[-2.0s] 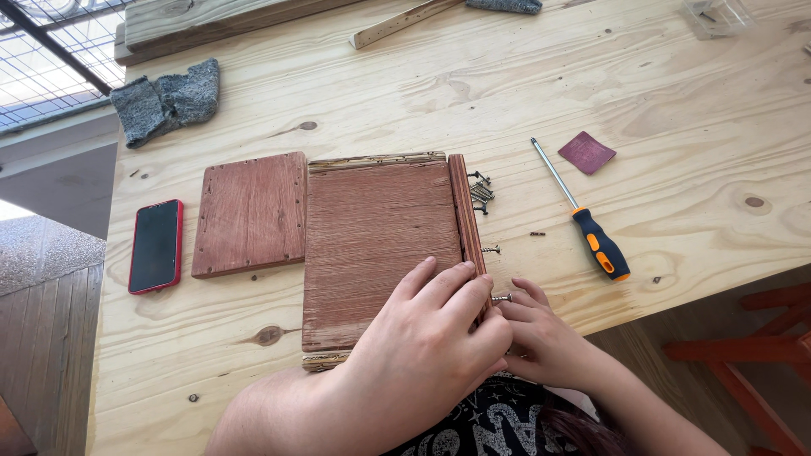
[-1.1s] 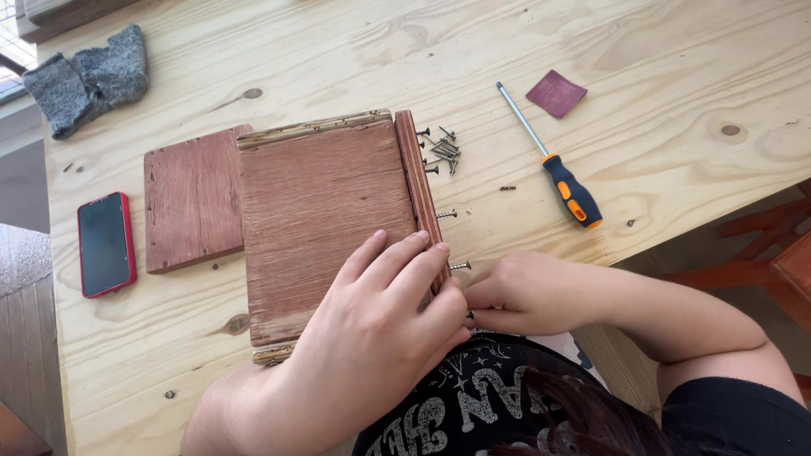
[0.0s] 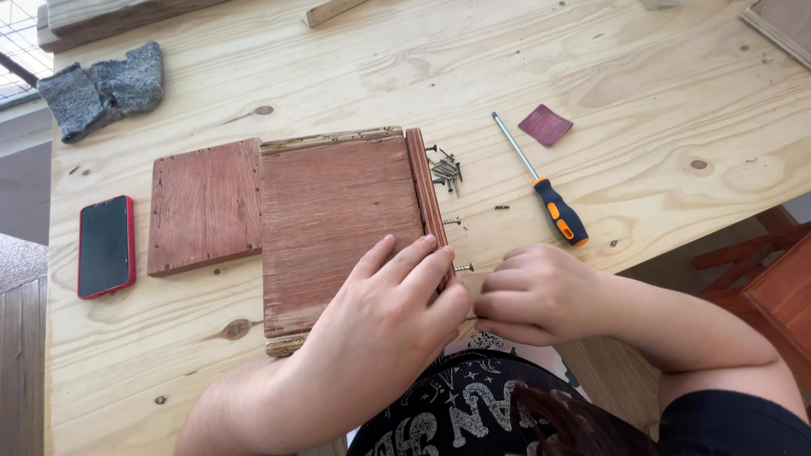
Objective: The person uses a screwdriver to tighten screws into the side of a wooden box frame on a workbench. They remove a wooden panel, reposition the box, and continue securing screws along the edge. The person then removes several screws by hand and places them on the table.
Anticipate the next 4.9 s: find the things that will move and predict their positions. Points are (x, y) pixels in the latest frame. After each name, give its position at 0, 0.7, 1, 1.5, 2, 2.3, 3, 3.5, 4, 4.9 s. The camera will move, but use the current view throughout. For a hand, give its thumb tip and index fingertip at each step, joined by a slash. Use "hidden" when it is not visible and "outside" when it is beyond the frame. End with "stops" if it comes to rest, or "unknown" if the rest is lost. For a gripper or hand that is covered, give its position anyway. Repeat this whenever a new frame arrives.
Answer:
metal screw: (464, 267) (462, 268) (458, 264) (457, 262) (461, 262) (481, 264) hidden hidden hidden hidden
metal screw: (452, 222) (452, 222) (452, 222) (452, 222) (452, 222) (452, 222) (448, 219) (450, 159) hidden hidden
left hand: (451, 314)/(447, 299) (460, 313)/(451, 290) (445, 288)/(439, 301) (444, 280)/(441, 294) (447, 282)/(442, 296) (447, 280)/(442, 294) (446, 287)/(444, 289) (451, 282)/(450, 286) (450, 283)/(455, 274) (453, 280)/(457, 276)
right hand: (479, 321)/(483, 309) (469, 278)/(493, 275) (468, 275)/(477, 267) (466, 276)/(463, 257) (476, 274)/(466, 257) (498, 263)/(500, 252) (462, 218)/(461, 231) (455, 164)/(474, 160) (442, 176)/(447, 192) (451, 180)/(444, 170)

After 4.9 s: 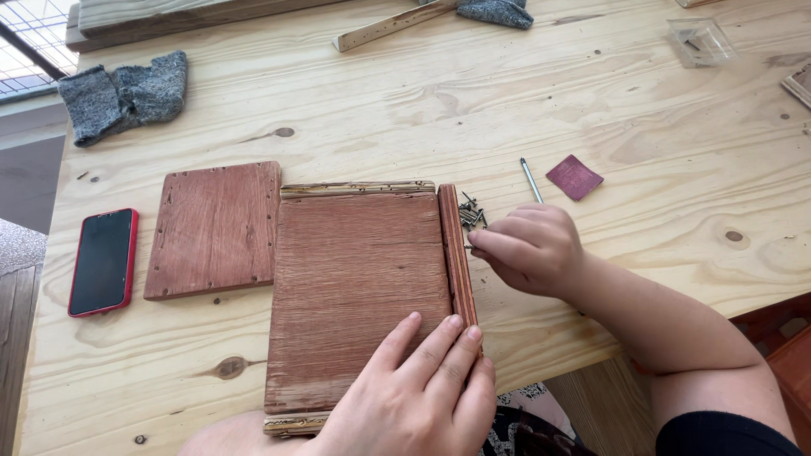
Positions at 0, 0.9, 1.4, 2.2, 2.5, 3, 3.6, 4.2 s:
reddish wooden box: (365, 298) (368, 299) (369, 301) (377, 295) (376, 295) (373, 295) (372, 296) (400, 314)
dark metal screw: (469, 247) (478, 188) hidden hidden hidden hidden hidden hidden
dark metal screw: hidden hidden hidden hidden hidden (454, 208) (471, 198) hidden
left hand: (478, 380)/(482, 371) (481, 387)/(484, 373) (480, 393)/(483, 374) (493, 401)/(488, 373) (489, 395)/(486, 375) (483, 394)/(486, 375) (484, 394)/(485, 373) outside/(463, 379)
right hand: (479, 250)/(472, 238) (486, 192)/(487, 185) (471, 206)/(464, 213) (454, 218)/(454, 223) (476, 206)/(483, 204) (455, 226)/(455, 229) (478, 207)/(482, 191) (499, 315)/(480, 288)

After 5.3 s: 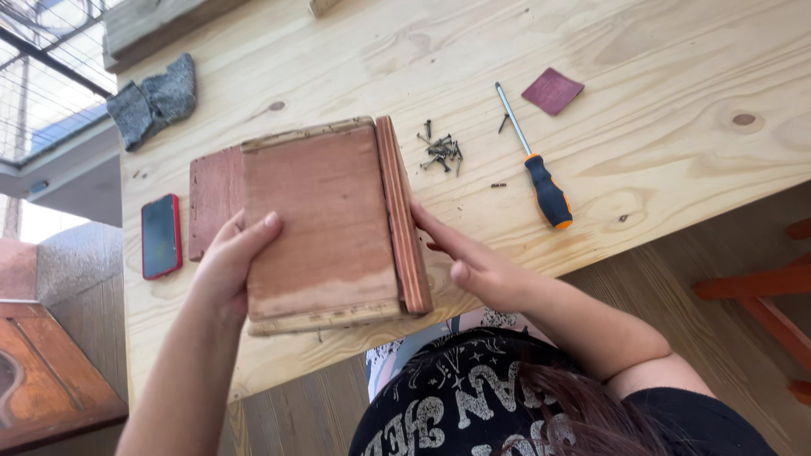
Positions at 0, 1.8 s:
reddish wooden box: (332, 225) (468, 227)
left hand: (276, 221)/(282, 210) (410, 358)/(415, 316)
right hand: (459, 275)/(415, 207) (618, 360)/(634, 363)

